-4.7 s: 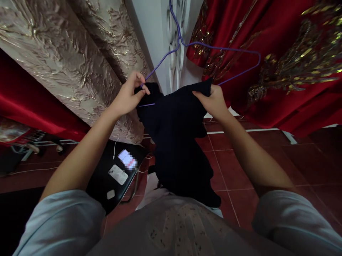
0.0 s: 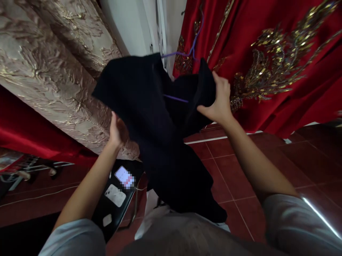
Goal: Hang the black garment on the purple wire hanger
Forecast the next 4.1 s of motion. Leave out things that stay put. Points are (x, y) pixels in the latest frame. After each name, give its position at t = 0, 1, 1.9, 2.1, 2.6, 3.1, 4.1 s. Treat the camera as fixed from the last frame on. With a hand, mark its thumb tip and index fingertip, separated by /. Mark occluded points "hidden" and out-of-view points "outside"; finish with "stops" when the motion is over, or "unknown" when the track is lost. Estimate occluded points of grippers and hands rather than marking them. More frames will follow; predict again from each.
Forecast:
black garment: (163, 135) (169, 137) (175, 129) (175, 135) (167, 140) (177, 151) (176, 146)
purple wire hanger: (191, 55) (169, 71) stops
left hand: (120, 109)/(138, 114) (150, 140)/(137, 134) (173, 138)/(173, 138) (170, 116)/(166, 106) (118, 83)/(119, 89) (158, 114)/(157, 117) (144, 140)/(137, 137)
right hand: (195, 105)/(209, 72) (176, 143)/(177, 145) (184, 66)/(176, 88) (174, 73)/(172, 93) (163, 111)/(162, 120) (190, 132)/(191, 136) (179, 92)/(178, 100)

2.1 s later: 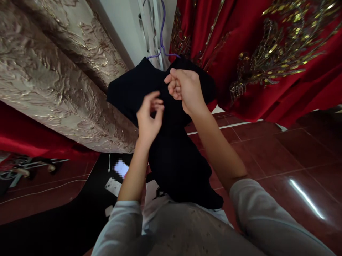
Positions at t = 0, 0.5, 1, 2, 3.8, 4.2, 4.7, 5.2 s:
black garment: (171, 128) (163, 133) (174, 144) (173, 139) (174, 129) (176, 124) (165, 149) (161, 128)
purple wire hanger: (162, 52) (162, 52) (162, 52) (162, 52) (160, 51) (160, 19) (125, 100) (129, 43)
left hand: (165, 107)/(161, 96) (102, 70)/(105, 77) (152, 106)/(151, 109) (139, 134)/(132, 131) (135, 72)/(132, 77) (135, 40)/(145, 52) (126, 112)/(131, 112) (126, 99)/(132, 87)
right hand: (167, 53)/(166, 79) (157, 101)/(157, 112) (188, 124)/(188, 128) (175, 79)/(173, 89) (218, 58)/(202, 78) (213, 74)/(204, 74) (181, 104)/(177, 86) (204, 28)/(204, 53)

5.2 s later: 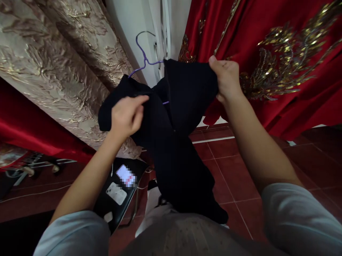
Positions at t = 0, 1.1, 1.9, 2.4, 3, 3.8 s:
black garment: (168, 135) (176, 130) (173, 131) (171, 133) (171, 136) (172, 148)
purple wire hanger: (146, 63) (161, 71) stops
left hand: (141, 108)/(146, 98) (170, 137)/(167, 139) (163, 109)/(165, 112) (162, 89)/(163, 91) (161, 93)/(161, 95) (133, 99)/(139, 96)
right hand: (210, 53)/(209, 72) (175, 144)/(176, 142) (180, 142)/(179, 143) (177, 102)/(175, 95) (159, 91)/(164, 94) (193, 120)/(193, 122)

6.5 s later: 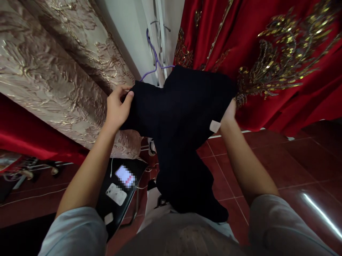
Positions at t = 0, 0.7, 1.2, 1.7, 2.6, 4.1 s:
black garment: (179, 135) (171, 165) (166, 140) (170, 136) (172, 133) (176, 127)
purple wire hanger: (158, 66) (146, 113) (183, 58) (168, 56) (169, 66) (169, 66)
left hand: (134, 90)/(133, 87) (159, 104)/(152, 117) (117, 105)/(139, 105) unknown
right hand: (230, 75)/(207, 80) (175, 124)/(178, 97) (196, 103)/(209, 80) (206, 94)/(211, 66) (171, 145)/(171, 140) (181, 138)/(183, 139)

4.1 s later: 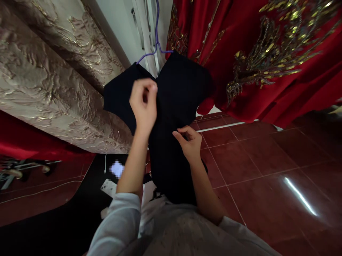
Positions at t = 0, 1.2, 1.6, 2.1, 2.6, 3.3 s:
black garment: (168, 121) (164, 132) (166, 133) (163, 136) (166, 147) (167, 158)
left hand: (158, 84)/(158, 88) (153, 73)/(154, 76) (155, 94)/(160, 84) (116, 79)/(114, 75) (108, 98)/(108, 97) (150, 121)/(148, 118)
right hand: (174, 133)/(176, 133) (151, 61)/(154, 70) (219, 43)/(214, 50) (195, 108)/(193, 109) (170, 112)/(171, 115) (152, 116)/(154, 119)

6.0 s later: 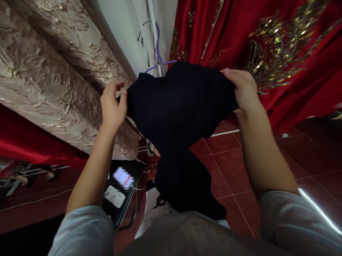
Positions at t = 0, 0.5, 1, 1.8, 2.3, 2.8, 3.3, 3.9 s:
black garment: (176, 132) (169, 169) (169, 150) (169, 137) (172, 138) (172, 132) (169, 131) (168, 137)
purple wire hanger: (159, 63) (140, 105) (133, 92) (147, 65) (151, 69) stops
left hand: (128, 91)/(128, 87) (145, 112)/(150, 108) (113, 99)/(111, 93) (162, 133)/(161, 133) (161, 140)/(143, 132) (170, 146)/(171, 143) (169, 147)/(170, 145) (166, 124)/(164, 117)
right hand: (223, 71)/(222, 77) (166, 158)/(167, 158) (191, 80)/(190, 96) (221, 79)/(213, 81) (221, 117)/(229, 110) (171, 145)/(172, 142) (172, 138)/(173, 142) (168, 93)/(167, 97)

